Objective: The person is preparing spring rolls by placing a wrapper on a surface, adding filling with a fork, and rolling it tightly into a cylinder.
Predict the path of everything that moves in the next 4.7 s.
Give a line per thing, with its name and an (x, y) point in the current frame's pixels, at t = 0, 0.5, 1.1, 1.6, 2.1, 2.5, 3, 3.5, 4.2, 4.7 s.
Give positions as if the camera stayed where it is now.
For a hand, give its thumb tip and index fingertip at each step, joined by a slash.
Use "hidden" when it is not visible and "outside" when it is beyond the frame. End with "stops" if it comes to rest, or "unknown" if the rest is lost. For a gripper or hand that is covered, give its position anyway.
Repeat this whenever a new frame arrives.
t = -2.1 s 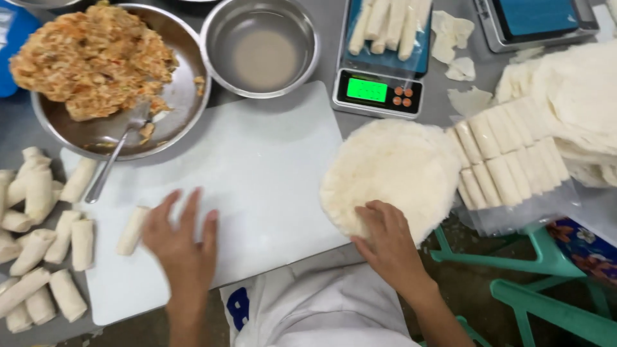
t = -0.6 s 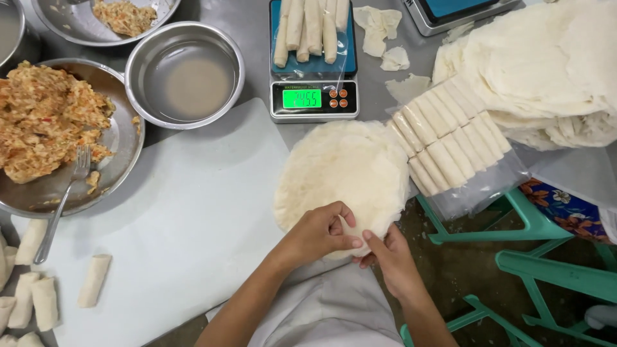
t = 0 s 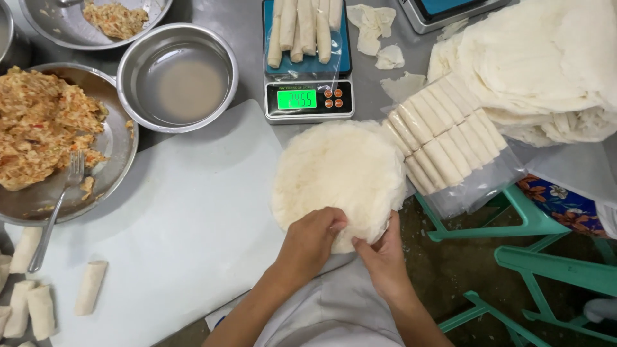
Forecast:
stack of round wrappers: (339, 185) (342, 193) (342, 198) (343, 187) (367, 171) (363, 164) stops
thin spring roll wrapper: hidden (339, 197) (325, 179) (269, 204) (178, 213) (216, 209) (212, 278) (213, 243) (200, 234) (212, 232)
left hand: (339, 224)/(342, 224) (322, 211)/(331, 199) (287, 199)/(283, 183) (208, 193)/(215, 180) (101, 235)/(98, 247) (224, 234)/(216, 212) (168, 270)/(166, 283) (153, 234)/(157, 239) (107, 260)/(118, 259) (197, 252)/(185, 255)
right hand: (353, 236)/(371, 206) (362, 246)/(362, 224) (368, 249)/(376, 250) (373, 242)/(373, 202) (405, 219)/(421, 165) (310, 233)/(260, 226) (246, 256)/(234, 260) (218, 200)/(224, 193) (270, 207)/(275, 204) (247, 269)/(248, 267)

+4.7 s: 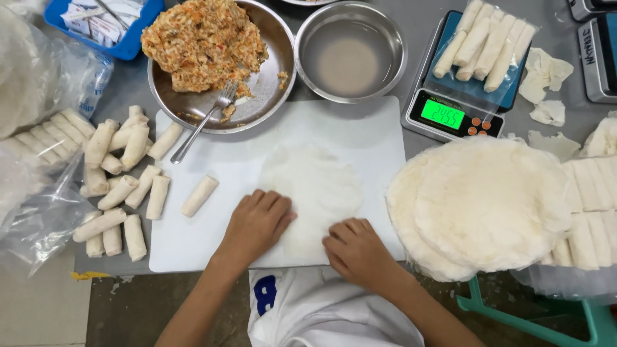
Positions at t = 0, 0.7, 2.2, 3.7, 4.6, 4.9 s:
metal fork: (204, 121) (204, 121) (211, 111) (212, 127) (258, 193) (182, 111)
portion of orange filling: hidden hidden hidden (249, 114) (310, 234) (310, 234)
left hand: (293, 212)/(283, 210) (327, 150)/(324, 112) (210, 133)/(188, 131) (198, 134)/(217, 123) (226, 201)/(249, 193) (161, 116)/(172, 108)
right hand: (328, 247)/(330, 246) (303, 198)/(315, 166) (310, 264)/(293, 240) (309, 261)/(294, 240) (327, 245)/(323, 252) (313, 253)/(314, 256)

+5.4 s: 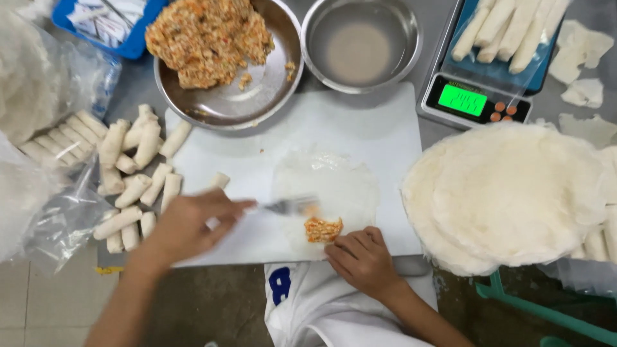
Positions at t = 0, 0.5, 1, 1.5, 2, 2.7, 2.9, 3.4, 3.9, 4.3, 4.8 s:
thin spring roll wrapper: (325, 200) (325, 200) (325, 200) (326, 201) (324, 188) (323, 183) (335, 181) (325, 181) stops
metal fork: (270, 207) (253, 199) (202, 113) stops
left hand: (234, 217)/(255, 206) (223, 207)/(242, 200) (280, 172)/(258, 147) (300, 258)/(305, 221) (315, 225)/(320, 213) (273, 217)/(285, 198) (310, 214)/(321, 203) (324, 210)/(325, 200) (308, 169)/(318, 140) (313, 178)/(329, 151) (312, 197)/(315, 194)
right hand: (327, 251)/(329, 249) (333, 247)/(333, 250) (339, 250)/(337, 245) (336, 242)/(332, 247) (323, 225)/(322, 211) (328, 230)/(314, 202) (327, 225)/(316, 204) (333, 217)/(322, 208) (329, 212)/(317, 200) (328, 210)/(316, 199) (336, 198)/(332, 197)

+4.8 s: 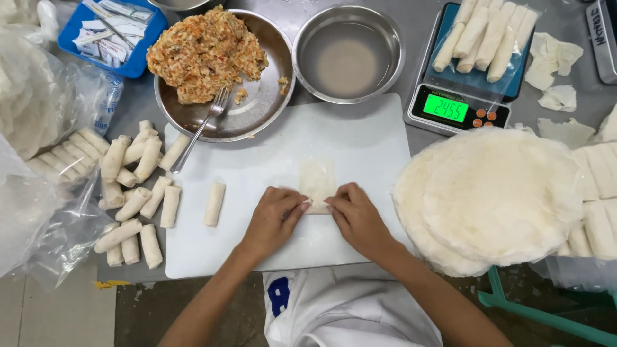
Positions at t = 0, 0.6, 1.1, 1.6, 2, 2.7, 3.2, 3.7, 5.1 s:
stack of round wrappers: (501, 197) (501, 197) (501, 197) (501, 197) (501, 197) (501, 197) (504, 202) (404, 263) (358, 217)
thin spring roll wrapper: (317, 191) (320, 197) (321, 209) (318, 205) (314, 190) (201, 205) (184, 208) stops
left hand: (307, 206)/(310, 203) (312, 216)/(315, 209) (316, 237)/(319, 224) (293, 192)/(294, 161) (303, 216)/(310, 183) (207, 210)/(189, 199) (295, 217)/(284, 194) (356, 272)/(358, 246) (367, 238)/(373, 221)
right hand: (330, 206)/(326, 205) (327, 214)/(325, 201) (330, 234)/(330, 225) (340, 183)/(337, 151) (323, 199)/(313, 179) (370, 223)/(388, 229) (454, 214)/(452, 211) (487, 237)/(466, 238) (382, 231)/(376, 216)

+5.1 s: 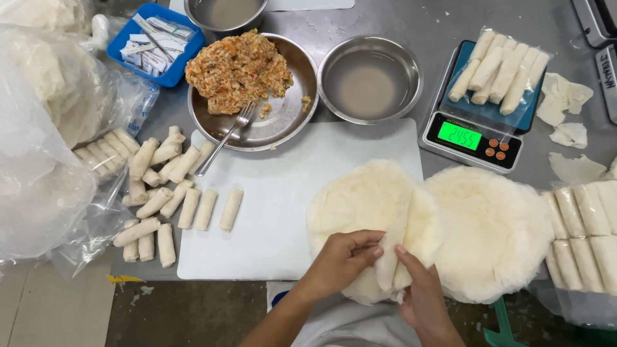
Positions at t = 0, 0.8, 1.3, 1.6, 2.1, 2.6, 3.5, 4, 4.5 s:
stack of round wrappers: (374, 229) (358, 233) (359, 236) (357, 233) (377, 236) (375, 237) (425, 256) (455, 255) (491, 237)
thin spring roll wrapper: (386, 236) (361, 234) (361, 236) (356, 235) (351, 234) (342, 240) (322, 236) (324, 227) (267, 208)
left hand: (381, 250)/(387, 235) (392, 255)/(382, 261) (386, 263)/(386, 261) (362, 230)/(358, 243) (358, 237)/(349, 222) (345, 219)/(340, 211) (301, 196)/(297, 203) (293, 201)/(290, 218) (247, 184)/(253, 189)
right hand: (396, 244)/(390, 231) (387, 253)/(390, 241) (380, 256)/(381, 242) (390, 249)/(385, 239) (403, 241)/(397, 227) (402, 246)/(394, 250) (475, 256)/(463, 236) (518, 259)/(503, 219) (540, 240)/(545, 235)

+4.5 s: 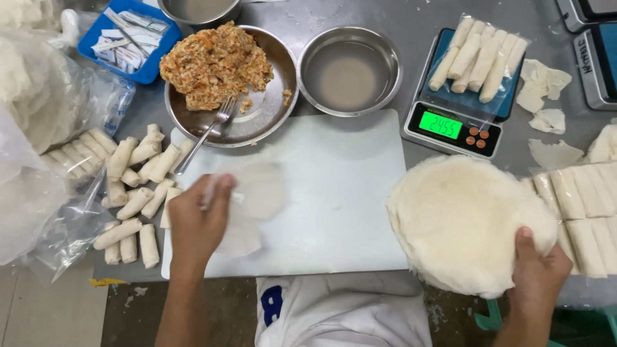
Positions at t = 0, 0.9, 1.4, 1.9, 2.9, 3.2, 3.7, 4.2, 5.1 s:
thin spring roll wrapper: (249, 204) (322, 239) (316, 226) (317, 227) (342, 229) (355, 200) (321, 197) (319, 222) (326, 219)
left hand: (227, 180)/(234, 186) (287, 270)/(286, 265) (277, 189)/(275, 192) (292, 194)/(303, 184) (302, 246)/(285, 242) (317, 232)/(335, 208) (291, 183)/(301, 167) (279, 253)/(301, 231) (326, 201)/(328, 161)
right hand: (521, 227)/(526, 222) (349, 261)/(337, 264) (349, 194)/(355, 200) (319, 203)/(336, 159) (390, 193)/(386, 214) (347, 232)/(345, 233) (353, 201)/(364, 184) (359, 273)/(345, 250) (338, 266)/(311, 241)

